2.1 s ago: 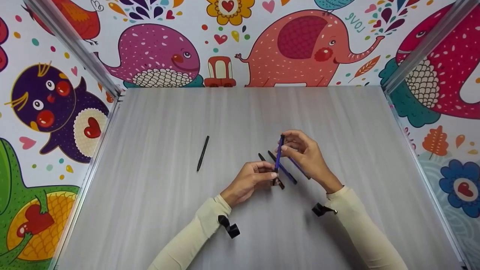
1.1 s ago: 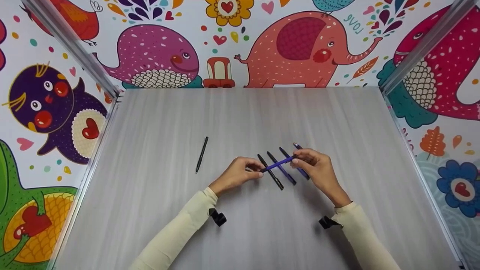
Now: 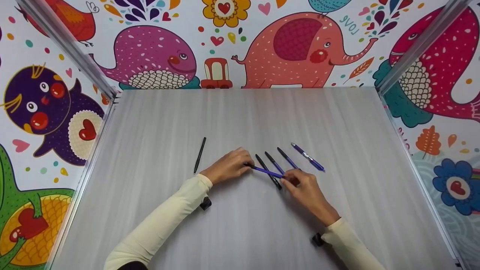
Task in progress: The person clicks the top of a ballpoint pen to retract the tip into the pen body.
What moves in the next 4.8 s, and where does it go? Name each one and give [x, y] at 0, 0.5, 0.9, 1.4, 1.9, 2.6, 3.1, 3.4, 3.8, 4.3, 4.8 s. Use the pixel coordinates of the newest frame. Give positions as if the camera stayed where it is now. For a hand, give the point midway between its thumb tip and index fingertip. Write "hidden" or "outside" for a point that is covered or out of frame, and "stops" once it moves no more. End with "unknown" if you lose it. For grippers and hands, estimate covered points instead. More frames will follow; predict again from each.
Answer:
blue ballpoint pen with black ends: [265, 172] [262, 175] [262, 174] [258, 171] [258, 171] [255, 165] stops
left hand: [252, 171] [252, 171] [253, 168] [253, 165] [252, 165] [249, 160] [242, 160] [231, 161] [218, 165] [205, 172] [197, 178]
right hand: [282, 184] [277, 192] [276, 193] [272, 193] [270, 193] [269, 187] [257, 173] [245, 170] [233, 169] [222, 162] [213, 157]

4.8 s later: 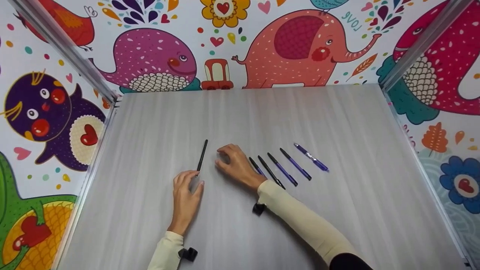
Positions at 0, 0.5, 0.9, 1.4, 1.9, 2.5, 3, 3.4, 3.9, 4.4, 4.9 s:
black ballpoint pen: [202, 157] [202, 157] [202, 157] [201, 158] [208, 159] [227, 155] [247, 153] [262, 152] [277, 152] stops
left hand: [200, 181] [201, 182] [201, 180] [201, 174] [206, 174] [223, 168] [239, 166] [251, 165] [261, 162] [269, 166] [273, 171]
right hand: [216, 160] [211, 155] [208, 153] [204, 149] [215, 145] [236, 140] [256, 140] [271, 141] [284, 143] [283, 141] [275, 143]

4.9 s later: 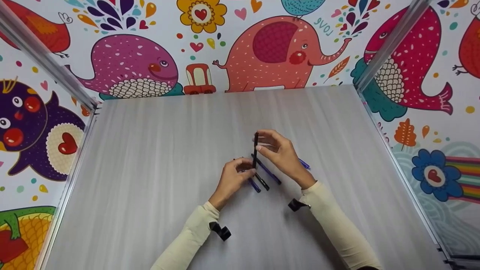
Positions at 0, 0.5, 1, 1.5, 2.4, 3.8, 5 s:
black ballpoint pen: [255, 151] [254, 157] [255, 162] [255, 166] [254, 155] [240, 169] [237, 177]
left hand: [256, 171] [258, 177] [259, 180] [260, 183] [245, 173] [230, 168] [230, 170]
right hand: [256, 143] [253, 148] [253, 151] [251, 154] [266, 147] [258, 184] [249, 196]

